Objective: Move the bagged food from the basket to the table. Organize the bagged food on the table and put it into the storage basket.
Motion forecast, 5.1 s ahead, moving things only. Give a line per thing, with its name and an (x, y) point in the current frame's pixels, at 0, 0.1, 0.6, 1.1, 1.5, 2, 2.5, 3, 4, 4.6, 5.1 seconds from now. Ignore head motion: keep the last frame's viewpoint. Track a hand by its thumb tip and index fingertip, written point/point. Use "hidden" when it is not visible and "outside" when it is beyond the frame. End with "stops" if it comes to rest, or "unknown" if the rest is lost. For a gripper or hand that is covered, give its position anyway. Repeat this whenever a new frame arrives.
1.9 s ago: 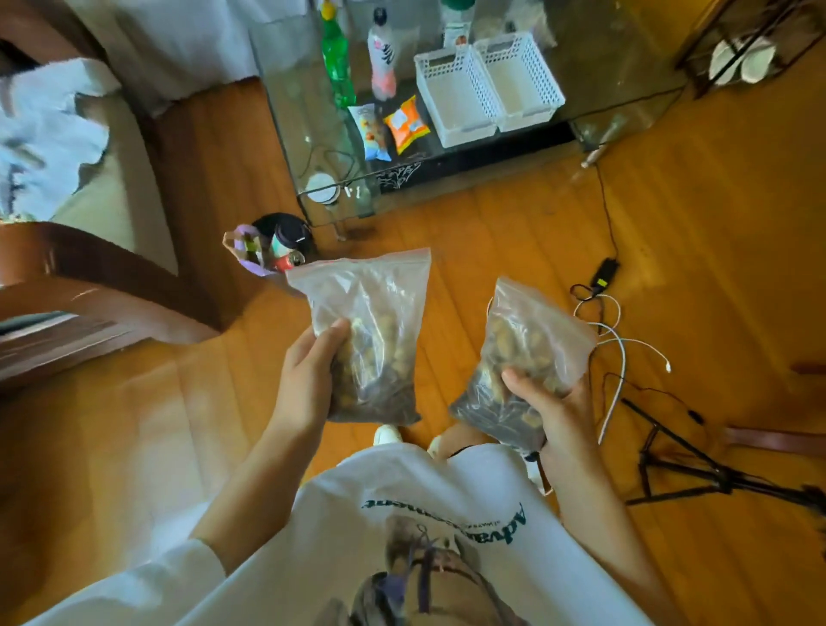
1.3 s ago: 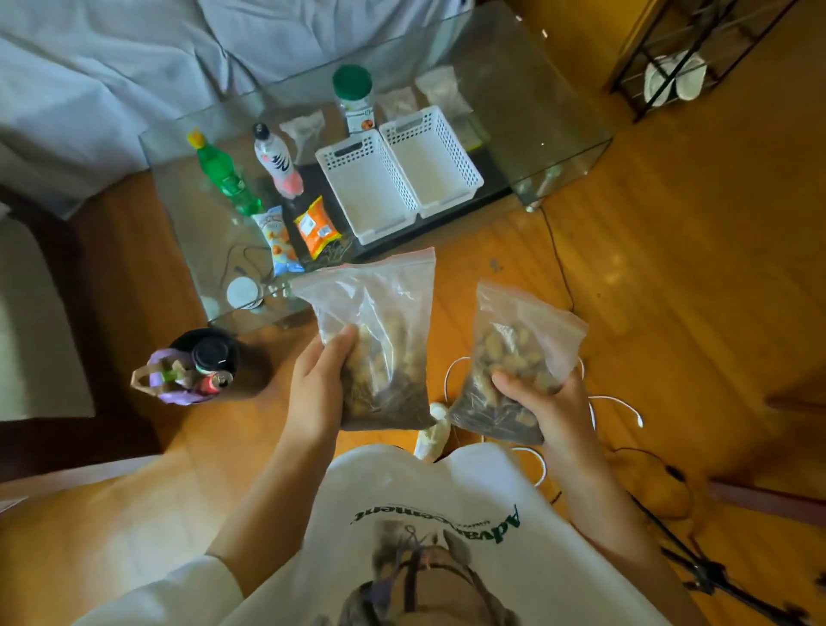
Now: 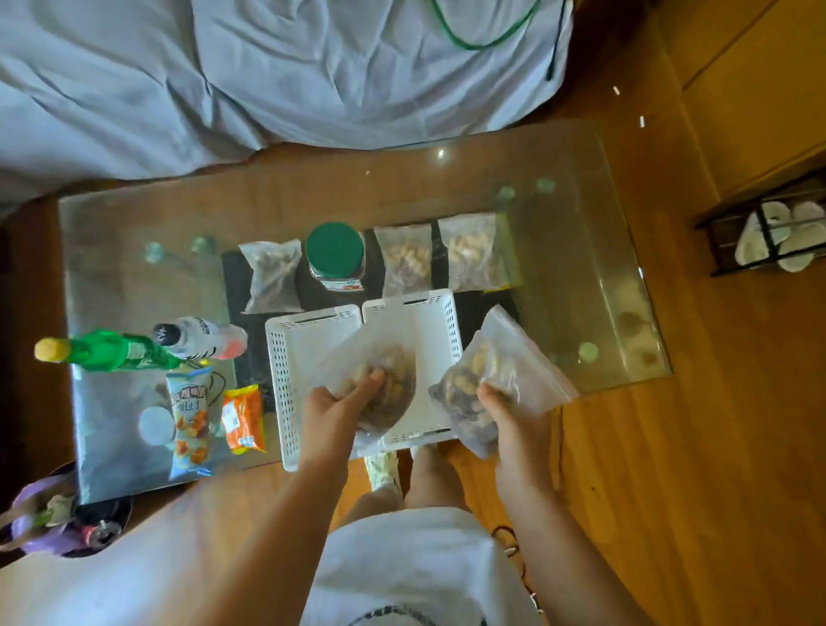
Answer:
clear zip bag of peanuts and seeds: (372, 381) (379, 364) (394, 343) (401, 339) (390, 345) (395, 348) (417, 312) (410, 314) (400, 310) stops
clear zip bag of peanuts and seeds: (497, 378) (483, 362) (432, 340) (432, 340) (434, 348) (435, 357) (419, 356) (391, 344) (400, 342) stops
left hand: (382, 376)/(375, 372) (389, 361)/(373, 347) (390, 362)/(378, 348) (414, 355)/(412, 358) (398, 365)/(388, 364) (392, 360)/(387, 364) (404, 308)/(410, 306) (382, 315)/(385, 322) (384, 273)/(397, 267) (403, 237)/(402, 220) (407, 238)/(403, 232)
right hand: (482, 380)/(512, 367) (473, 360)/(501, 352) (439, 353)/(451, 339) (428, 348)/(430, 352) (432, 361)/(443, 356) (435, 367)/(442, 366) (435, 367)/(428, 359) (405, 339)/(398, 339) (412, 302)/(408, 302) (467, 227)/(465, 212) (472, 234)/(472, 236)

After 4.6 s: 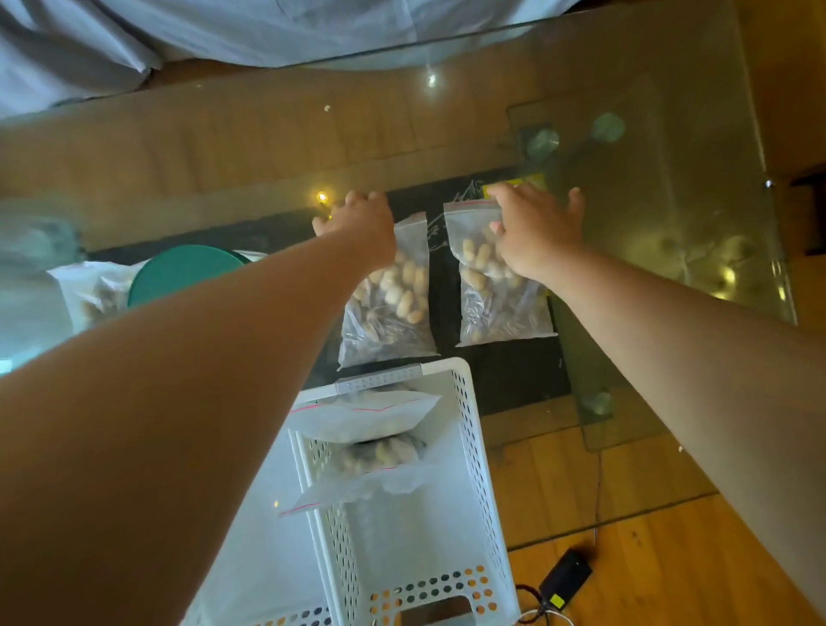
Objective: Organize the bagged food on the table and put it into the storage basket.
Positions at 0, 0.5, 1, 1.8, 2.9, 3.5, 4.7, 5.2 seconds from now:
clear zip bag of peanuts and seeds: (390, 297) (391, 304) (440, 307) (433, 305) (492, 621) outside (401, 573) (397, 566)
clear zip bag of peanuts and seeds: (497, 278) (502, 295) (542, 341) (559, 352) (685, 501) outside (354, 524) (354, 524)
left hand: (374, 242)/(372, 205) (381, 247)/(375, 234) (443, 308)/(427, 288) (415, 275)/(420, 291) outside/(491, 583) outside (369, 567)/(380, 552) (165, 586)/(126, 530)
right hand: (497, 218)/(490, 187) (514, 245)/(512, 247) (548, 338)/(549, 322) (569, 349)/(576, 345) (753, 539)/(722, 519) outside outside/(401, 566) (345, 565)/(364, 478)

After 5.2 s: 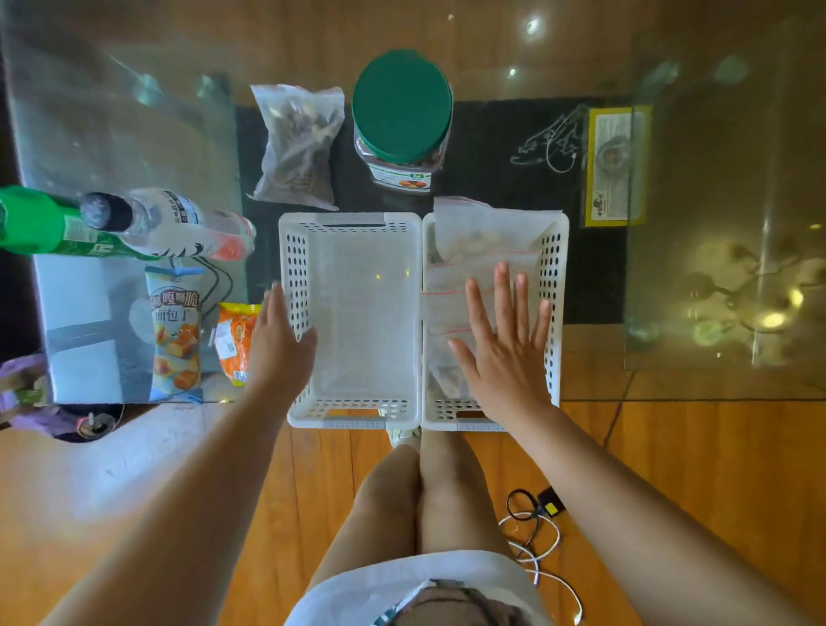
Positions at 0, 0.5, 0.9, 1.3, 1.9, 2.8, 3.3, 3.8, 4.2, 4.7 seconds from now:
clear zip bag of peanuts and seeds: (452, 314) (452, 314) (452, 314) (452, 314) (452, 314) (452, 314) (452, 314) (442, 300) (438, 298) (426, 309)
clear zip bag of peanuts and seeds: (297, 145) (297, 145) (297, 145) (297, 145) (301, 151) (530, 177) (607, 328) (659, 348) (641, 340) (597, 330)
left hand: (311, 330)/(287, 287) (286, 316)/(298, 301) (290, 313)/(301, 310) (295, 318)/(302, 298) (294, 316)/(302, 296) (325, 287)/(297, 226) (545, 359)/(571, 325) (540, 351)/(541, 321) (534, 350)/(526, 312) (522, 351)/(512, 319)
right hand: (452, 331)/(475, 278) (445, 303)/(468, 248) (412, 268)/(441, 221) (281, 157)/(279, 133) (298, 89)/(303, 69) (585, 170)/(584, 147) (601, 349)/(595, 345) (705, 357)/(692, 350) (674, 335)/(667, 341) (630, 327)/(627, 347)

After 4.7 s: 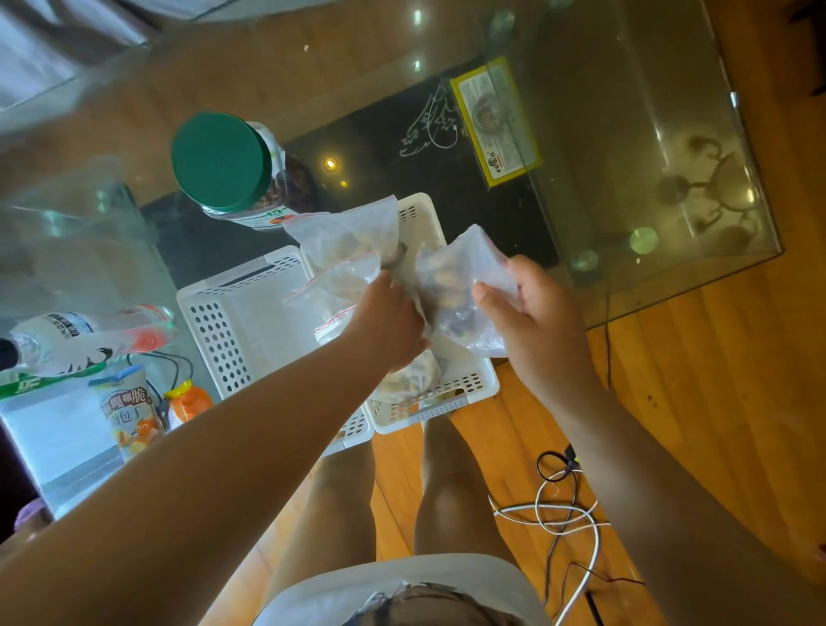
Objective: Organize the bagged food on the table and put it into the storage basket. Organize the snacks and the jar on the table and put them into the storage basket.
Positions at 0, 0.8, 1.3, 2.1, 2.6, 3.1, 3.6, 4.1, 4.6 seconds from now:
clear zip bag of peanuts and seeds: (336, 327) (335, 328) (376, 321) stops
light blue snack packet: (129, 413) (129, 413) (129, 413) (129, 413) (129, 413) (137, 417) (136, 438) (214, 407) (255, 354)
orange snack packet: (188, 403) (188, 403) (188, 403) (188, 403) (188, 403) (201, 414) (183, 423) (298, 375) (312, 358)
left hand: (430, 332)/(419, 305) (437, 327)/(422, 301) (372, 353)/(334, 291) (294, 357)/(286, 313) (102, 488)/(113, 469) (152, 448)/(140, 437) (147, 473)/(150, 464) (217, 453)/(214, 441) (257, 395)/(259, 393)
right hand: (473, 281)/(482, 299) (458, 282)/(463, 282) (424, 338)/(410, 282) (389, 324)/(407, 285) (152, 449)/(158, 401) (192, 435)/(202, 369) (168, 440)/(165, 384) (275, 408)/(280, 348) (299, 382)/(289, 325)

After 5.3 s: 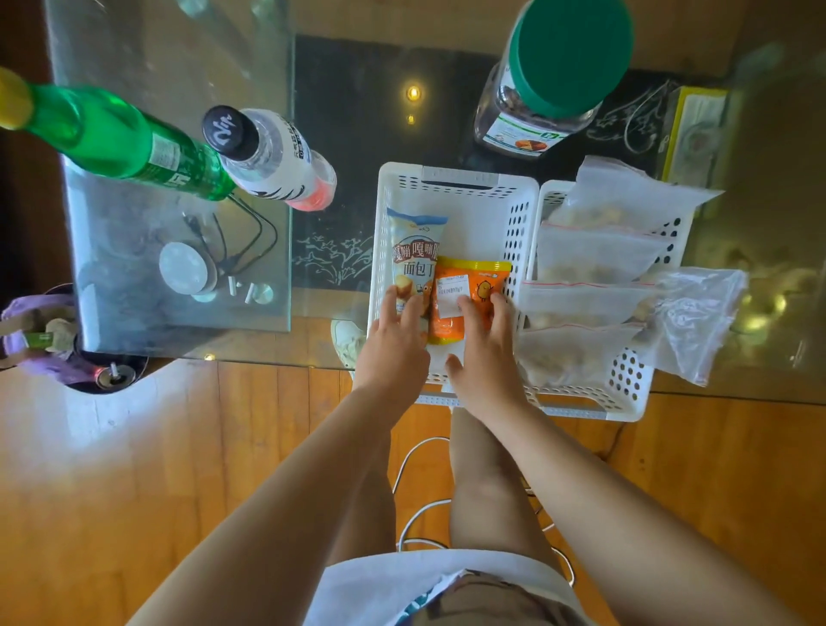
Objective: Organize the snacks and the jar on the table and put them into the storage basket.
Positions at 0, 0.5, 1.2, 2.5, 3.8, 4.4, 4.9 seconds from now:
light blue snack packet: (413, 271) (417, 280) (399, 313) stops
clear jar with green lid: (552, 75) (552, 75) (539, 69) (278, 323) (250, 322) stops
green soda bottle with yellow cap: (114, 138) (114, 138) (114, 138) (86, 133) (207, 201) (234, 229) (237, 229)
clear bottle with black cap and pink-white label: (271, 159) (271, 159) (271, 159) (271, 159) (299, 196) (319, 234) (322, 234)
left hand: (414, 338)/(415, 290) (401, 318)/(395, 278) (410, 333)/(371, 290) (74, 153)/(43, 88) (181, 214)/(171, 174) (216, 256)/(217, 204) (220, 262)/(221, 210)
right hand: (450, 350)/(460, 294) (461, 298)/(451, 265) (541, 131)/outside (290, 376)/(267, 271) (289, 210)/(279, 155) (299, 253)/(297, 200) (297, 263)/(299, 203)

